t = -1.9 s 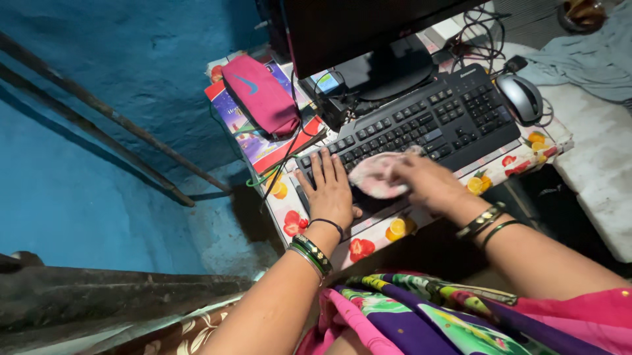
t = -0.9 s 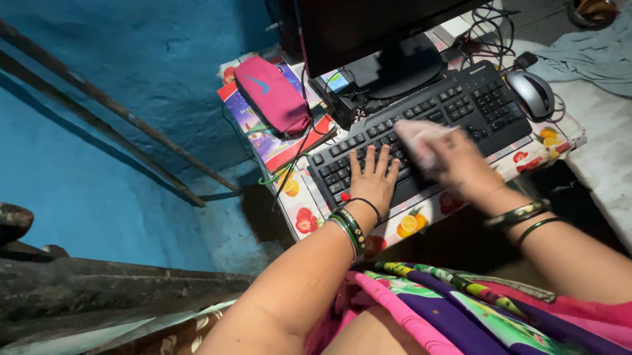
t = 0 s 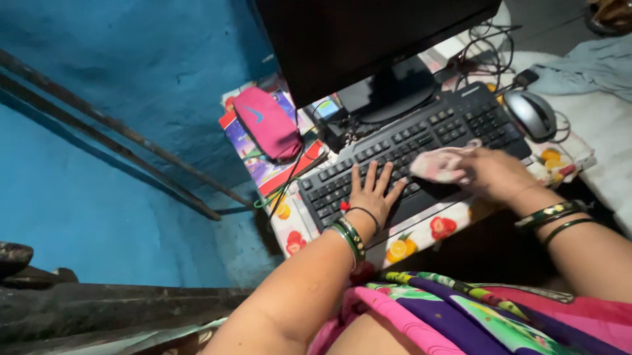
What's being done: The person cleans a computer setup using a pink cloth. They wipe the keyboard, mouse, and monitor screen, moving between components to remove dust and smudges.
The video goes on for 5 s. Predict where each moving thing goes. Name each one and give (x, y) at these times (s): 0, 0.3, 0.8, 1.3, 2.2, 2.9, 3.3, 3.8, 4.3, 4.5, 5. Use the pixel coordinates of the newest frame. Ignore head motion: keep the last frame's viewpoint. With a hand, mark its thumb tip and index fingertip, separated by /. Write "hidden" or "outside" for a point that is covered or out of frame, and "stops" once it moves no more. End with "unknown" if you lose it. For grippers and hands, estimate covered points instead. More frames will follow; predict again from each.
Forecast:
pink and white cloth: (440, 165) (465, 136) (485, 134) (484, 138) (498, 101) (490, 102) (484, 106) (512, 73) outside outside outside
silver and black computer mouse: (530, 114) (530, 114) (530, 114) (530, 114) hidden hidden (502, 120) (514, 90) (555, 37) (579, 13) outside
left hand: (386, 205)/(406, 178) (430, 200)/(446, 157) (462, 190)/(449, 141) (483, 172)/(467, 130) (490, 162)/(484, 118) (482, 151)/(480, 118) (499, 148)/(471, 116) (510, 110)/(471, 104) (500, 17)/(538, 18) (539, 0)/outside outside
right hand: (466, 186)/(457, 169) (480, 150)/(478, 121) (508, 135)/(493, 118) (498, 135)/(484, 127) (504, 129)/(510, 107) (490, 137)/(490, 93) (488, 143)/(487, 97) (501, 98)/(506, 65) (617, 9)/outside (611, 21)/outside outside

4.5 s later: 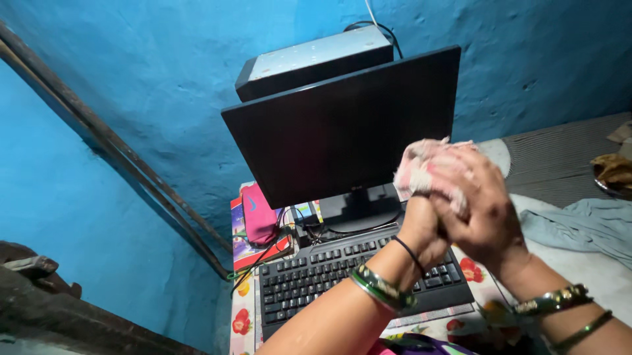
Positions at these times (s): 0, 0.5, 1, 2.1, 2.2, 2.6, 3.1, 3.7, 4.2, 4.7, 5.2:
pink and white cloth: (429, 172) (433, 124) (353, 45) (333, 22) outside outside outside outside (367, 32) (371, 31) (483, 33)
silver and black computer mouse: (441, 183) (438, 141) (397, 47) (345, 18) (357, 20) (415, 27) outside outside outside outside (406, 9)
left hand: (436, 165)/(459, 164) (424, 120)/(458, 113) (384, 53)/(426, 50) (345, 43)/(378, 38) (348, 45)/(398, 32) (356, 14)/(430, 15) outside (386, 18)/(428, 9) (367, 20)/(415, 1) (366, 42)/(411, 18) outside
right hand: (437, 195)/(436, 170) (478, 145)/(468, 116) (344, 111)/(357, 60) (324, 71)/(333, 33) (347, 35)/outside outside outside (408, 9)/outside (380, 70)/(380, 37) (369, 75)/(384, 21) (464, 67)/(435, 78)

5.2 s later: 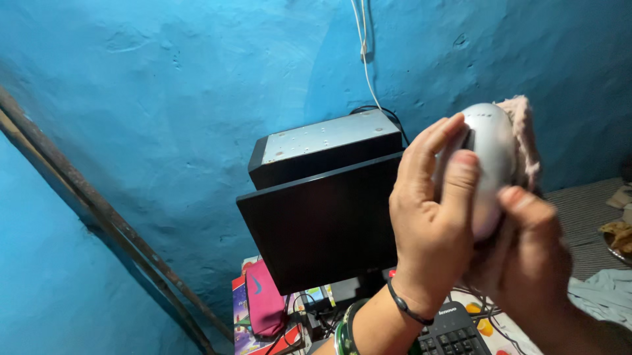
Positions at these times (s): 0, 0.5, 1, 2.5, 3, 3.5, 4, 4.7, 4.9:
pink and white cloth: (525, 158) (496, 164) (452, 208) (488, 153) (501, 176) (493, 163) (458, 151) (483, 134) (489, 164)
silver and black computer mouse: (480, 170) (437, 165) (394, 141) (467, 173) (491, 197) (477, 196) (474, 193) (469, 190) (459, 182)
left hand: (467, 155)/(453, 118) (443, 149)/(450, 143) (388, 122)/(402, 121) (451, 162)/(474, 135) (472, 180)/(481, 155) (453, 169)/(479, 148) (455, 189)/(475, 190) (436, 158)/(468, 156) (422, 157)/(464, 156)
right hand: (511, 192)/(472, 193) (514, 166)/(496, 155) (440, 236)/(439, 196) (505, 169)/(487, 145) (498, 146)/(478, 133) (490, 163)/(485, 134) (454, 198)/(458, 150) (487, 150)/(481, 118) (470, 189)/(482, 152)

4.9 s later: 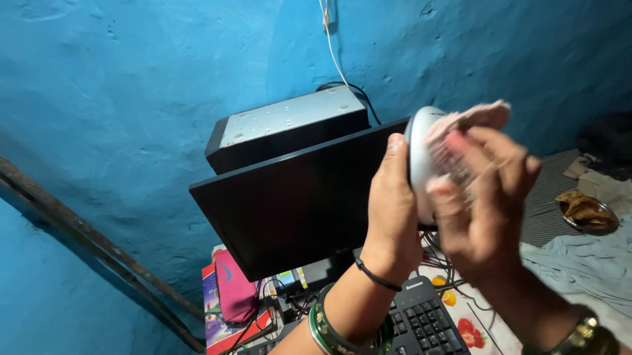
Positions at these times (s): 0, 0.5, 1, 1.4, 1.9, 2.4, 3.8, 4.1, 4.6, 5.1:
pink and white cloth: (457, 148) (469, 138) (473, 113) (466, 122) (503, 184) (517, 191) (557, 166) (555, 185) (558, 183) (567, 209)
silver and black computer mouse: (430, 166) (443, 184) (459, 186) (428, 173) (453, 188) (463, 192) (482, 182) (509, 196) (505, 161) (508, 166)
left hand: (392, 140)/(436, 138) (402, 156)/(440, 155) (423, 155)/(457, 158) (394, 144)/(438, 132) (407, 150)/(452, 160) (415, 155)/(460, 168) (431, 153)/(476, 159) (468, 151)/(501, 174) (465, 132)/(485, 153) (468, 147)/(481, 125)
right hand: (437, 175)/(451, 135) (468, 154)/(464, 122) (474, 134)/(458, 109) (436, 168)/(433, 141) (465, 216)/(478, 113) (470, 230)/(489, 119) (607, 131)/(581, 96) (566, 128)/(545, 93) (565, 186)/(573, 140) (545, 218)/(593, 163)

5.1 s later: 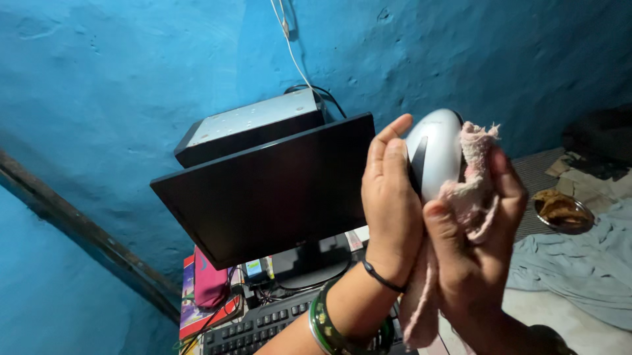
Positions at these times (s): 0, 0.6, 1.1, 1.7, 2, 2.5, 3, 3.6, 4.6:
pink and white cloth: (466, 197) (446, 203) (444, 191) (456, 146) (459, 188) (446, 141) (433, 136) (436, 131) (457, 110)
silver and black computer mouse: (434, 160) (412, 156) (410, 154) (409, 144) (411, 148) (404, 148) (392, 132) (395, 137) (422, 135)
left hand: (394, 142)/(411, 122) (415, 140)/(391, 123) (409, 138)/(390, 123) (410, 134)/(381, 113) (417, 136)/(372, 107) (420, 137)/(384, 117) (400, 129)/(373, 106) (399, 127)/(380, 107) (431, 131)/(403, 102)
right hand: (442, 206)/(493, 154) (441, 151)/(434, 130) (434, 138)/(433, 103) (430, 156)/(457, 104) (447, 132)/(443, 130) (438, 127)/(437, 102) (409, 184)/(424, 154) (422, 182)/(431, 148) (447, 144)/(455, 112)

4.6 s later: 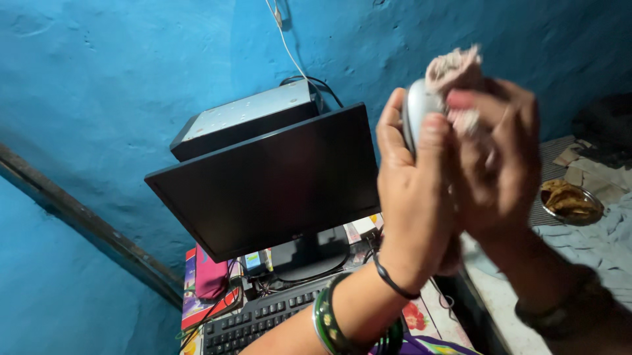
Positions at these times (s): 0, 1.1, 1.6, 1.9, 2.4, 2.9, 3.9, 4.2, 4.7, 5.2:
pink and white cloth: (460, 99) (459, 125) (438, 182) (344, 157) (271, 174) (320, 237) (485, 251) (484, 296) (452, 307) (450, 292)
silver and black computer mouse: (425, 124) (420, 134) (399, 174) (331, 158) (296, 184) (299, 207) (440, 242) (443, 254) (430, 284) (431, 281)
left hand: (433, 121)/(406, 91) (414, 130)/(409, 102) (381, 150)/(388, 126) (313, 152)/(334, 131) (271, 177)/(307, 154) (268, 170)/(305, 152) (415, 215)/(420, 214) (443, 240)/(447, 244) (432, 285)/(409, 283) (448, 301)/(421, 288)
right hand: (449, 134)/(458, 100) (447, 178)/(453, 141) (422, 124)/(412, 109) (329, 202)/(333, 170) (259, 224)/(279, 175) (310, 161)/(320, 137) (471, 231)/(461, 193) (447, 292)/(461, 232) (440, 318)/(445, 275) (452, 304)/(448, 269)

